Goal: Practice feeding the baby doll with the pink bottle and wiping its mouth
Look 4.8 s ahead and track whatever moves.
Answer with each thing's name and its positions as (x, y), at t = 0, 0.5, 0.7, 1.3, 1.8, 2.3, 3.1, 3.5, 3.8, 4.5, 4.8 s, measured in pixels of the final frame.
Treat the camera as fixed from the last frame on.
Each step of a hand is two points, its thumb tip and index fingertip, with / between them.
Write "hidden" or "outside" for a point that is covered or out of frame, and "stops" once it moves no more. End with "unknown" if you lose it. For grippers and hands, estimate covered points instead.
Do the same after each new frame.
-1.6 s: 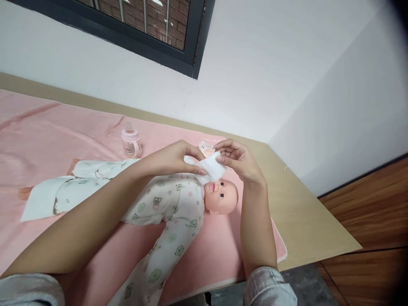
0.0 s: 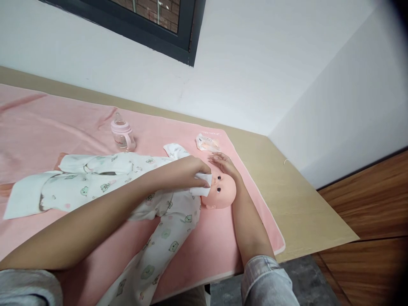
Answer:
white wipe: (202, 184) (203, 182) (203, 181) (203, 176) (206, 172) (210, 166) (213, 172) (212, 168) (207, 177) stops
left hand: (204, 184)/(195, 181) (201, 182)/(196, 183) (202, 181)/(197, 183) (200, 174)/(195, 177) (203, 173)/(203, 178) (202, 169)/(209, 176) (207, 174)/(214, 180) (204, 171)/(213, 177) (202, 177)/(209, 183) (204, 183)/(209, 185) (205, 181)/(210, 184)

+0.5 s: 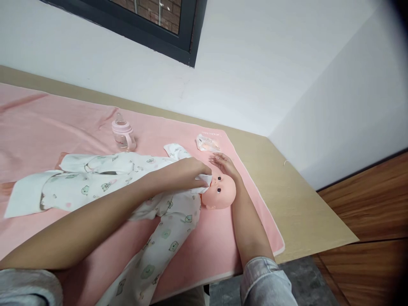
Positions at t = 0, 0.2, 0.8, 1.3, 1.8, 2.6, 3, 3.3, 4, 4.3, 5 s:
white wipe: (203, 182) (203, 181) (203, 176) (206, 172) (210, 166) (213, 172) (212, 169) (208, 177) (209, 178) (210, 176) (210, 173)
left hand: (201, 182)/(196, 184) (202, 181)/(197, 183) (200, 175)/(195, 177) (203, 173)/(203, 178) (203, 169)/(209, 176) (207, 175)/(214, 180) (205, 171)/(213, 177) (202, 177)/(209, 183) (204, 183)/(209, 185) (206, 181)/(210, 184) (204, 177)/(209, 180)

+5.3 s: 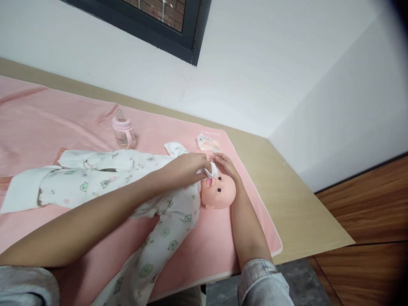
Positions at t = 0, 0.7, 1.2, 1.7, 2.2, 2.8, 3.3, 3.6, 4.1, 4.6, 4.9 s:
white wipe: (212, 171) (214, 170) (216, 175) (216, 173) (206, 146) (207, 153) (213, 138) (210, 140) stops
left hand: (205, 175)/(209, 177) (207, 174)/(212, 178) (204, 177)/(215, 183) (206, 174)/(214, 180) (196, 149)/(202, 152) (177, 132)/(180, 125) (128, 102)/(128, 100) (124, 103)/(123, 101) (119, 111)/(110, 98) unknown
right hand: (216, 158)/(214, 154) (215, 158)/(214, 155) (215, 158)/(214, 155) (215, 158)/(214, 154) (224, 150)/(218, 152) (214, 151)/(209, 151) (217, 144)/(216, 136) (211, 145)/(213, 135) (233, 148)/(230, 144) (223, 162)/(231, 153) (224, 162)/(233, 154)

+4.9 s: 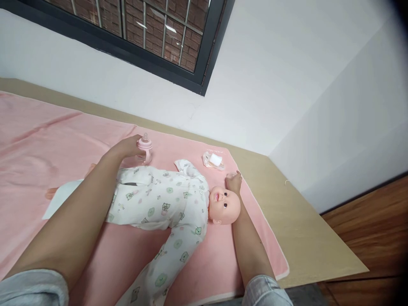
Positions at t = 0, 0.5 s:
pink baby bottle: (145, 149) (167, 139)
clear bottle cap: (231, 175) (237, 169)
left hand: (145, 153)/(145, 145) (168, 144)/(168, 129)
right hand: (228, 178)/(237, 171) (231, 169)/(239, 165)

